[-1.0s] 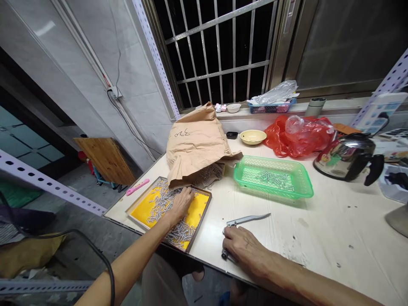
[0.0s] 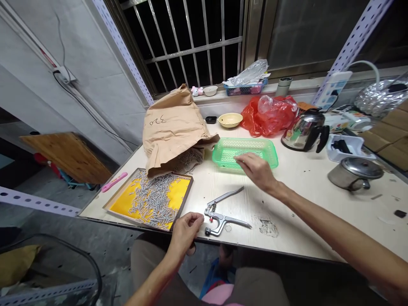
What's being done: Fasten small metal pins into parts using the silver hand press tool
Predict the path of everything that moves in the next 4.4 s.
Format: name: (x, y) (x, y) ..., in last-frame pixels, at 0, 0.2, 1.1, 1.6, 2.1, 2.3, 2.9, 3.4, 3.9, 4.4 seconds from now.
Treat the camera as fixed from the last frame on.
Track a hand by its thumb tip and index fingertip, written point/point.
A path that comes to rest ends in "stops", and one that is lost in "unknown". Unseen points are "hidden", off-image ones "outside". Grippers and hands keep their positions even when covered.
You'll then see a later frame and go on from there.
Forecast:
silver hand press tool: (220, 218) (220, 218) (221, 216) (220, 216) (228, 212) (230, 211) (230, 207) (217, 215) (216, 214) (219, 219)
left hand: (205, 217)/(203, 221) (212, 216)/(208, 222) (216, 223)/(209, 229) (217, 223)/(210, 229) (227, 222)/(230, 203) (230, 218)/(231, 204) (230, 214)/(230, 204) (244, 236)/(248, 222) (240, 239)/(244, 225) (175, 186)/(178, 187)
right hand: (239, 164)/(234, 162) (243, 166)/(238, 164) (232, 222)/(233, 219) (231, 225)/(230, 197) (234, 225)/(232, 204) (237, 221)/(236, 206) (234, 214)/(235, 203) (228, 196)/(228, 197) (202, 211)/(199, 213) (223, 143)/(222, 132)

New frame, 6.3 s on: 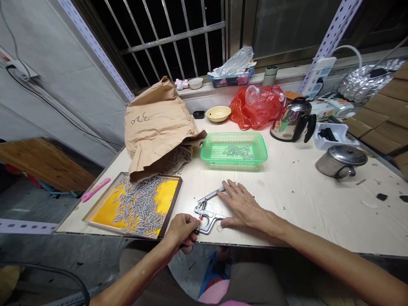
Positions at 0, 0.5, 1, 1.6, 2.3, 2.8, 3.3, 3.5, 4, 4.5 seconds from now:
silver hand press tool: (210, 214) (209, 214) (222, 211) (221, 206) (206, 218) (203, 220) (206, 221) (208, 217) (227, 207) (218, 215)
left hand: (202, 221)/(198, 228) (200, 219)/(198, 221) (222, 220)/(221, 204) (221, 213)/(221, 204) (239, 251)/(238, 233) (245, 258)/(236, 241) (230, 256)/(233, 242) (189, 235)/(195, 232) (197, 216)/(198, 220) (163, 168)/(167, 165)
right hand: (222, 228)/(218, 196) (223, 218)/(217, 201) (229, 219)/(225, 204) (224, 212)/(226, 202) (193, 228)/(197, 227) (189, 233)/(190, 235) (200, 214)/(195, 217) (212, 225)/(214, 218) (235, 212)/(239, 213) (227, 221)/(229, 222)

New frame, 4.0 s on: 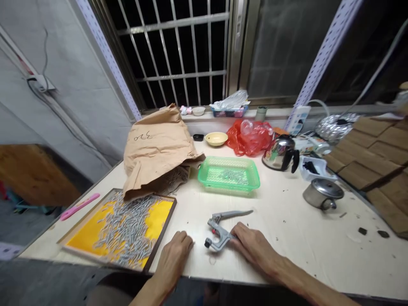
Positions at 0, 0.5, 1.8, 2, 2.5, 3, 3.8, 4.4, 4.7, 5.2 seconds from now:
silver hand press tool: (224, 233) (214, 241) (211, 240) (211, 239) (211, 241) (210, 241) (218, 236) (201, 232) (202, 234) (196, 238)
small metal pin: hidden (167, 184) (202, 249) (202, 249) (202, 250) (201, 252) hidden hidden hidden hidden
left hand: (192, 240)/(193, 245) (166, 187)/(169, 184) (204, 246)/(197, 252) (208, 246)/(198, 253) (210, 249)/(198, 257) (207, 250)/(197, 258) (219, 242)/(217, 232) (226, 254)/(230, 241) (232, 262)/(236, 249) (157, 231)/(161, 229)
right hand: (232, 238)/(235, 240) (223, 248)/(225, 249) (219, 247)/(222, 245) (220, 246)/(221, 244) (224, 251)/(220, 222) (227, 246)/(223, 229) (226, 240)/(227, 234) (226, 220)/(227, 218) (214, 214)/(214, 214) (189, 236)/(187, 240)

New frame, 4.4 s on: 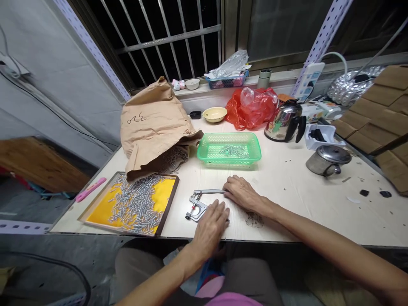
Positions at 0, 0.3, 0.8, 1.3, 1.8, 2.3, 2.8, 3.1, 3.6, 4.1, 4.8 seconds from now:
silver hand press tool: (201, 206) (203, 207) (198, 211) (200, 206) (205, 205) (208, 205) (208, 204) (208, 205) (217, 200) (220, 200) (206, 207)
small metal pin: hidden hidden hidden hidden (192, 204) (200, 213) (200, 214) (200, 214) hidden hidden hidden
left hand: (225, 221)/(229, 211) (231, 228)/(235, 217) (158, 208)/(162, 206) (163, 201)/(163, 208) (195, 202)/(191, 208) (206, 210)/(197, 217) (207, 212)/(196, 220) (207, 212)/(197, 220) (215, 210)/(217, 195) (221, 204)/(218, 199) (231, 223)/(234, 210)
right hand: (224, 193)/(226, 191) (213, 189)/(212, 189) (189, 209)/(188, 213) (224, 157)/(219, 151) (225, 206)/(226, 210) (229, 204)/(229, 208) (224, 213)/(218, 186) (223, 211)/(218, 186) (222, 210)/(221, 194) (227, 202)/(227, 199) (225, 188)/(226, 188)

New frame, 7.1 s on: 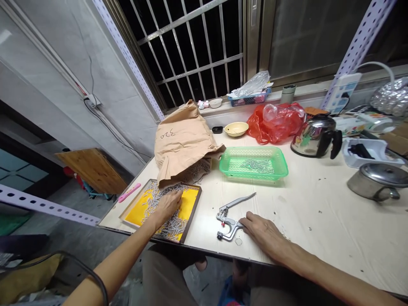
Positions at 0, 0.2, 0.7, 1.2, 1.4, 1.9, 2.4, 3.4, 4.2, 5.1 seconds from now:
silver hand press tool: (231, 223) (232, 223) (233, 221) (233, 221) (234, 221) (234, 220) (234, 220) (243, 216) (228, 225) (226, 228)
small metal pin: hidden (183, 195) (223, 224) (223, 226) (223, 226) (223, 226) (222, 228) hidden hidden (241, 159)
left hand: (178, 199)/(180, 200) (183, 199)/(184, 201) (220, 224)/(218, 228) (222, 227)/(219, 228) (221, 228)/(218, 230) (224, 228)/(219, 230) (223, 226)/(218, 233) (245, 222)/(242, 219) (258, 248)/(263, 235) (185, 203)/(186, 204)
right hand: (247, 227)/(244, 230) (247, 227)/(245, 230) (250, 227)/(247, 229) (250, 229)/(244, 227) (250, 230)/(244, 227) (248, 233)/(242, 198) (248, 229)/(246, 211) (251, 220)/(253, 222) (235, 209)/(233, 209) (245, 167)/(241, 161)

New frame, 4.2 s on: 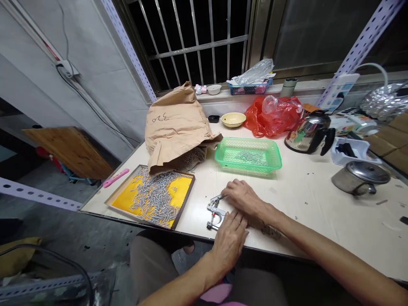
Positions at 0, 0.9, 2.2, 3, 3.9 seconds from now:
small metal pin: hidden hidden (164, 193) (212, 216) (213, 219)
left hand: (247, 234)/(252, 223) (176, 191)/(177, 191) (169, 194)/(167, 195) (218, 215)/(206, 222) (221, 221)/(209, 223)
right hand: (227, 198)/(225, 198) (242, 156)/(238, 151) (182, 193)/(181, 184) (245, 220)/(242, 223) (235, 223)/(232, 191)

